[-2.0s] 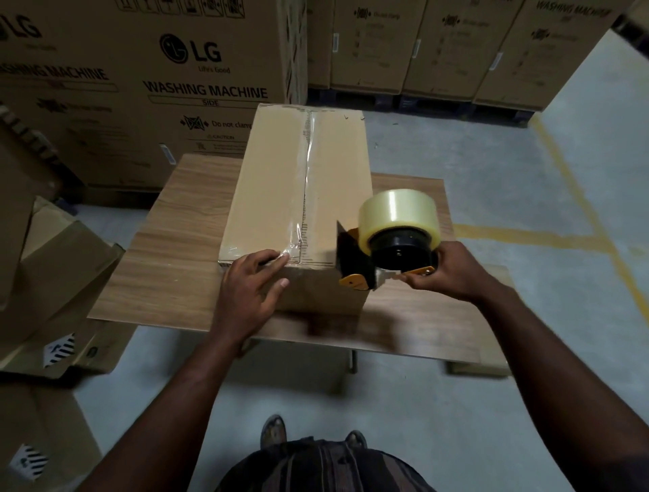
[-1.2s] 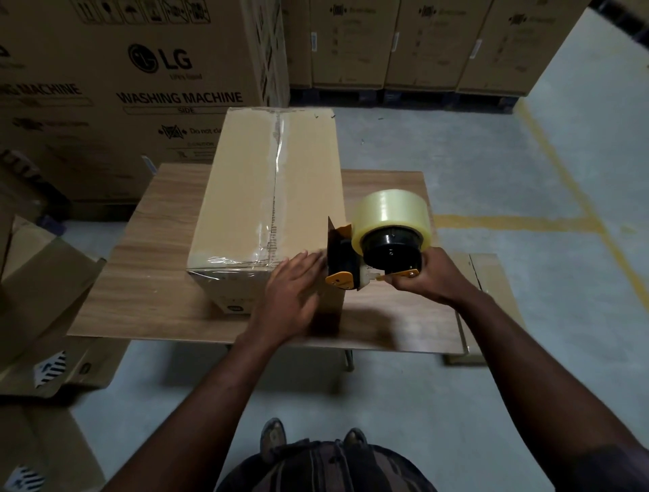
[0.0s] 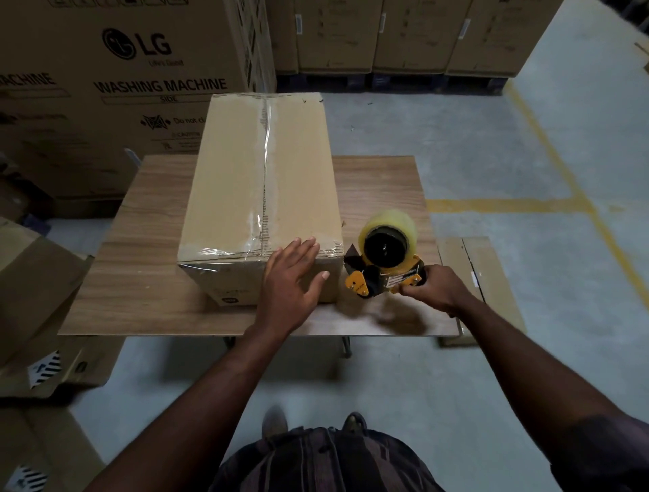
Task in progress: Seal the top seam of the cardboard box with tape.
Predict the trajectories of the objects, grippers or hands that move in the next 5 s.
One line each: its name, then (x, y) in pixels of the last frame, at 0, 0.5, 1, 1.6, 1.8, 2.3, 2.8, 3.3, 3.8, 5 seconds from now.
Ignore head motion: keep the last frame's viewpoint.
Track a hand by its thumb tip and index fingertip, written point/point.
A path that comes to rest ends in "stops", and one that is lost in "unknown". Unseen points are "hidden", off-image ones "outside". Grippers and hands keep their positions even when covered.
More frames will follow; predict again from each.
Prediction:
left hand: (324, 272)/(318, 244) (339, 268)/(318, 248) (342, 261)/(313, 245) (320, 252)/(317, 245) (310, 263)/(316, 248) (279, 264)/(281, 254) (231, 271)/(239, 257) (196, 281)/(193, 258) (184, 271)/(168, 262) (183, 257)/(191, 230)
right hand: (400, 290)/(413, 294) (385, 250)/(378, 270) (356, 249)/(360, 269) (330, 255)/(328, 232) (329, 255)/(328, 232) (315, 264)/(306, 253) (295, 270)/(286, 255) (262, 271)/(255, 255) (181, 263)/(206, 252) (190, 280)/(194, 243)

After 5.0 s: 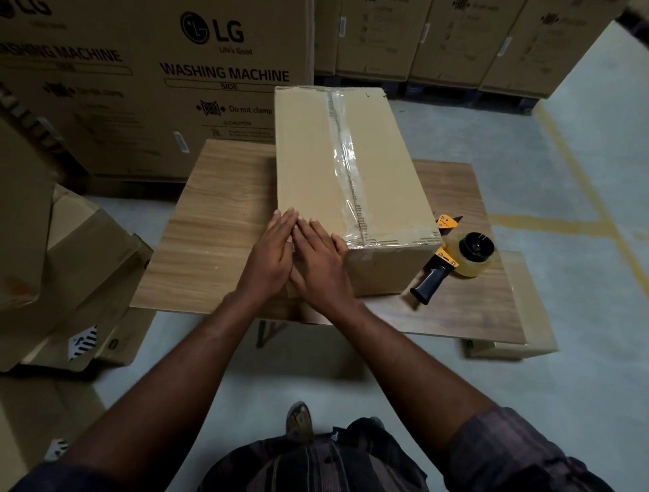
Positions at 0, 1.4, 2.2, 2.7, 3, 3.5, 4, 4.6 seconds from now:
large taped cardboard box: (349, 181) (298, 201) (307, 174) (309, 166) (312, 170) (307, 160) (338, 173) (341, 176)
left hand: (288, 238)/(294, 213) (312, 268)/(314, 252) (246, 202)/(240, 180) (237, 209)/(227, 191) (219, 204)/(215, 190) (265, 218)/(270, 210) (276, 215)/(282, 199) (284, 231)/(288, 216)
right hand: (290, 261)/(296, 226) (323, 261)/(350, 222) (331, 244)/(368, 209) (349, 178)/(391, 177) (255, 210)/(301, 189) (274, 204)/(311, 182) (348, 251)/(358, 199) (378, 254)/(377, 203)

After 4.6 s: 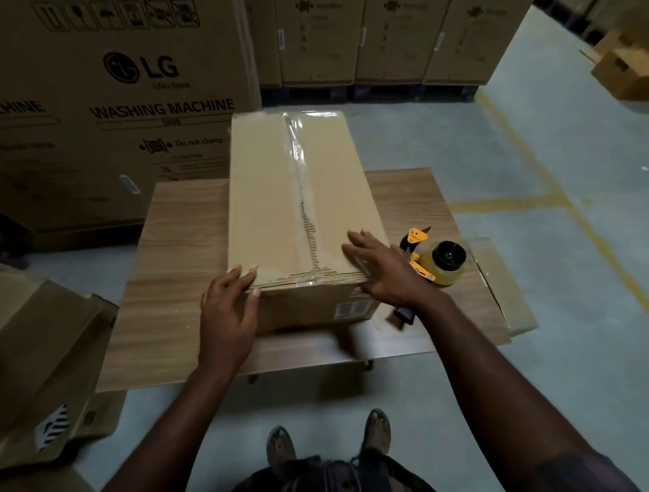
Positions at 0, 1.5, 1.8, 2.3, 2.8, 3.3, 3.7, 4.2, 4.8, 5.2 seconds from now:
orange and black tape dispenser with tape roll: (431, 264) (431, 265) (439, 262) (476, 141) (411, 177) (267, 227) (267, 243) (275, 247) stops
left hand: (253, 290)/(254, 273) (418, 282)/(415, 283) (424, 276)/(431, 279) (398, 159)/(413, 177) (353, 216)/(360, 217) (209, 259)/(225, 263) (204, 284)/(217, 291) (214, 280)/(223, 289) (240, 313)/(238, 316) (230, 283)/(236, 290)
right hand: (355, 292)/(345, 239) (418, 267)/(411, 276) (417, 262)/(415, 279) (455, 169)/(449, 179) (390, 231)/(403, 210) (278, 280)/(309, 243) (282, 290)/(307, 264) (293, 287)/(321, 261) (291, 285)/(322, 258) (287, 289)/(322, 260)

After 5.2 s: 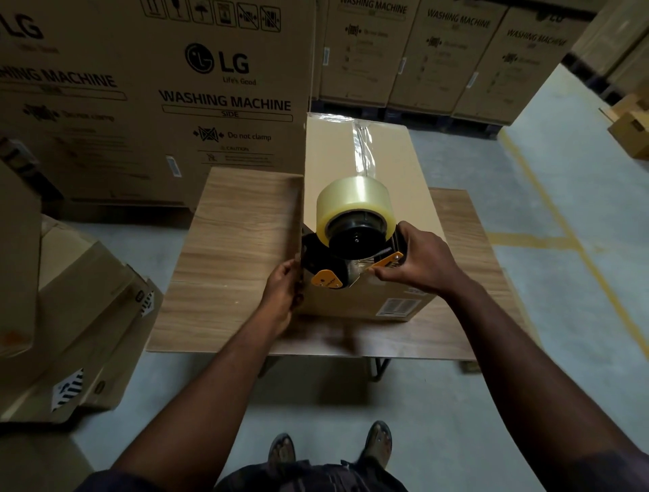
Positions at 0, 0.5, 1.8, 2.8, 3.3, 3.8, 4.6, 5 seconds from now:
orange and black tape dispenser with tape roll: (352, 234) (355, 235) (390, 241) (443, 248) (464, 259) (473, 265) (460, 290) (478, 289)
left hand: (300, 261)/(305, 268) (305, 258)/(305, 244) (356, 294)/(357, 257) (415, 301)/(415, 261) (458, 299)/(451, 263) (442, 300)/(450, 267) (471, 287)/(452, 270) (455, 283)/(450, 273)
right hand: (370, 268)/(399, 248) (368, 270)/(377, 249) (443, 278)/(437, 259) (480, 289)/(483, 277) (503, 299)/(504, 280) (512, 306)/(516, 292) (487, 321)/(504, 332) (483, 290)/(481, 310)

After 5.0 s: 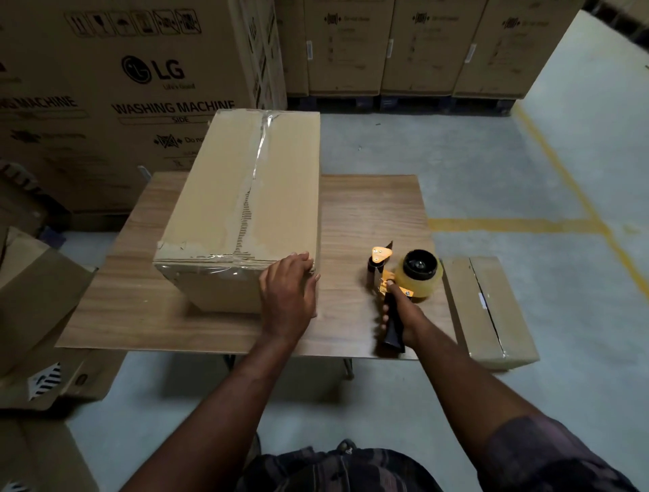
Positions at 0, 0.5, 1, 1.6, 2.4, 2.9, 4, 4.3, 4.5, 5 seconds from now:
orange and black tape dispenser with tape roll: (402, 282) (393, 283) (380, 284) stops
left hand: (314, 276)/(310, 265) (307, 288)/(312, 263) (285, 267)/(289, 260) (264, 272)/(266, 263) (205, 267)/(205, 256) (162, 273)/(160, 263) (168, 312)/(173, 278) (186, 286)/(192, 241) (203, 296)/(202, 249) (210, 268)/(208, 251)
right hand: (384, 283)/(382, 305) (351, 295)/(365, 312) (313, 274)/(299, 248) (297, 272)/(296, 266) (235, 268)/(247, 254) (196, 269)/(208, 253) (150, 268)/(168, 255) (193, 282)/(205, 242) (231, 274)/(262, 238) (299, 272)/(319, 243)

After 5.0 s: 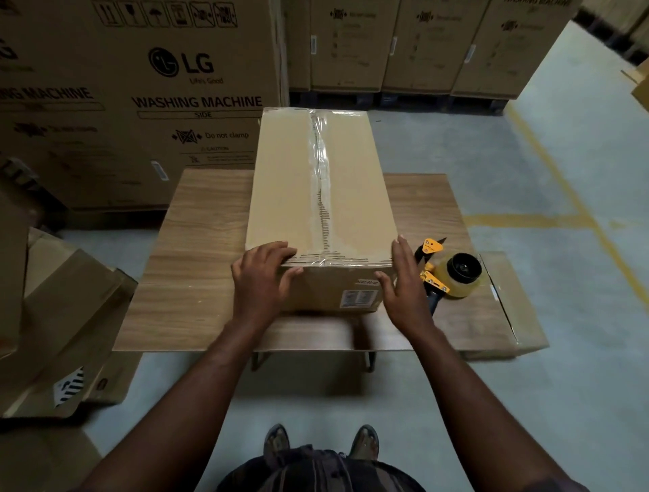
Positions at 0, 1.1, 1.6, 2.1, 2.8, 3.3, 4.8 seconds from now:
large taped cardboard box: (320, 200) (323, 210) (321, 211) (323, 201) (352, 179) (426, 195) outside
left hand: (296, 269)/(293, 251) (278, 268)/(251, 255) (285, 177)/(262, 183) (281, 167)/(278, 164) (307, 130)/(305, 129) (417, 143)/(409, 139) outside
right hand: (379, 271)/(396, 242) (379, 254)/(390, 250) (354, 173)/(376, 177) (349, 159)/(362, 163) (398, 118)/(400, 126) (526, 130)/(524, 143) outside

